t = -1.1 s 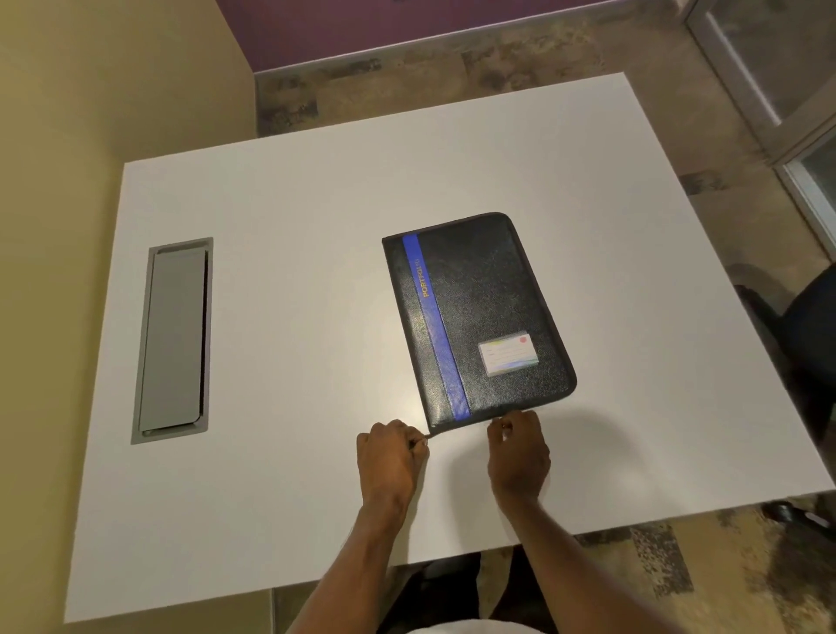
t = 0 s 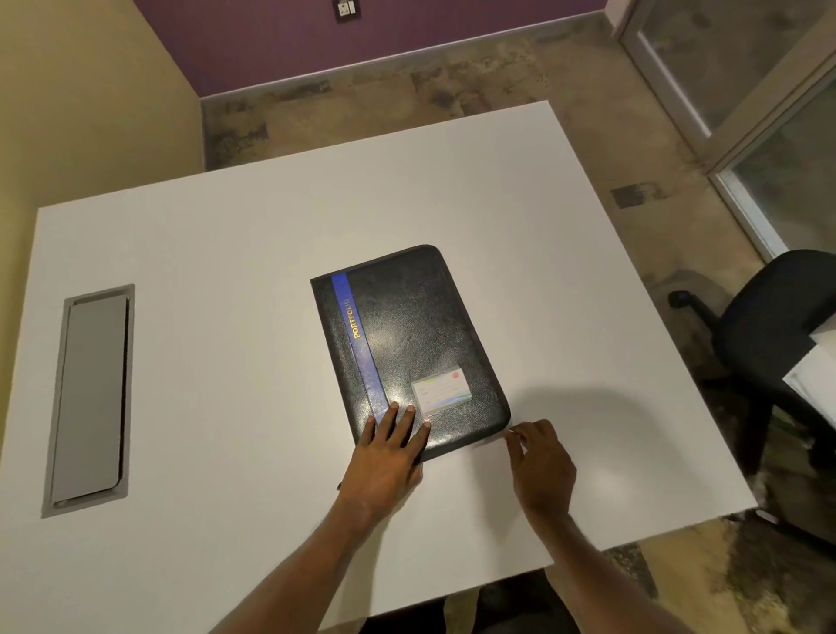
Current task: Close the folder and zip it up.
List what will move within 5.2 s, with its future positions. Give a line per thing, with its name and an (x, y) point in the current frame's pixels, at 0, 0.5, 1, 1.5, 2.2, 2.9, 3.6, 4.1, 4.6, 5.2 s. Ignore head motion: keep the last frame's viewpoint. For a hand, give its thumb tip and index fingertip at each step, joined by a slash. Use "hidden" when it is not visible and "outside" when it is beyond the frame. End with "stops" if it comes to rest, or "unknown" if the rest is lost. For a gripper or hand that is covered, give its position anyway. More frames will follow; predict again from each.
black portfolio folder with blue stripe: (408, 354) (409, 353) (411, 356) (411, 352) (412, 349) (411, 340) (406, 330) stops
left hand: (413, 474)/(418, 439) (412, 472)/(415, 443) (413, 472)/(418, 439) (421, 449)/(423, 424) (341, 310)/(335, 278) (341, 301)/(338, 266) (340, 291)/(318, 249) (335, 283)/(318, 262) stops
right hand: (514, 437)/(512, 441) (513, 385)/(511, 389) (484, 330)/(486, 332) (459, 280)/(460, 278) (459, 270)/(456, 268) (420, 236)/(414, 233) (373, 244)/(368, 246) (376, 244)/(372, 245) (374, 242)/(375, 241) (369, 245)/(366, 244)

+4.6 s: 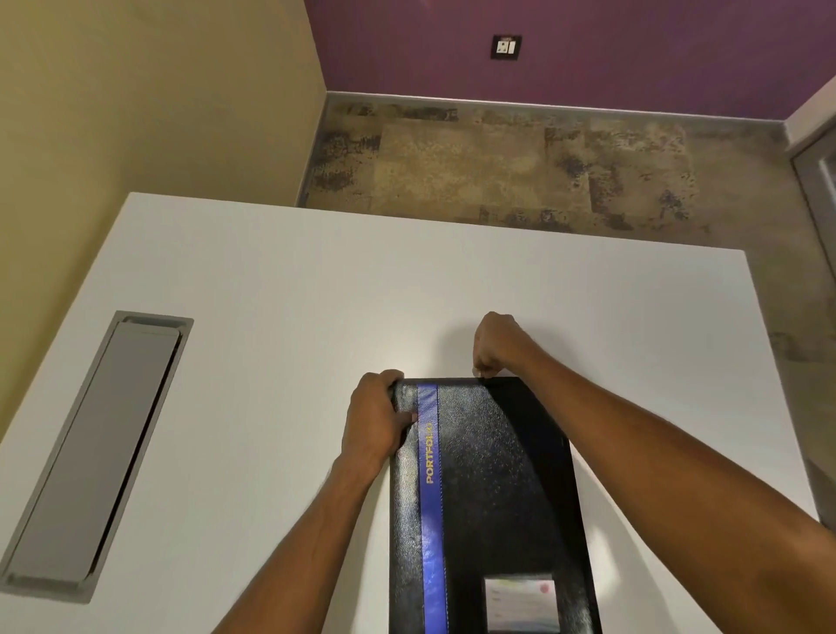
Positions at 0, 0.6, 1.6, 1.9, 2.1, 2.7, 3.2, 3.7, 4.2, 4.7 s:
black portfolio folder with blue stripe: (490, 518) (490, 517) (489, 512) (488, 512) (489, 513) (489, 536) (486, 526) (405, 499) (328, 457) (320, 463)
left hand: (419, 416)/(407, 382) (415, 415)/(413, 383) (414, 412)/(412, 378) (415, 412)/(401, 378) (413, 409)/(412, 397) (415, 529)/(406, 475) (415, 588)/(401, 541) (331, 555)/(326, 513) (255, 502)/(247, 457) (245, 503)/(237, 474)
right hand: (480, 368)/(480, 365) (472, 369)/(470, 372) (409, 366)/(416, 358) (424, 363)/(427, 352) (448, 363)/(450, 354) (526, 525)/(560, 473) (539, 595)/(575, 571) (459, 554)/(495, 522) (372, 506)/(412, 482) (373, 525)/(404, 493)

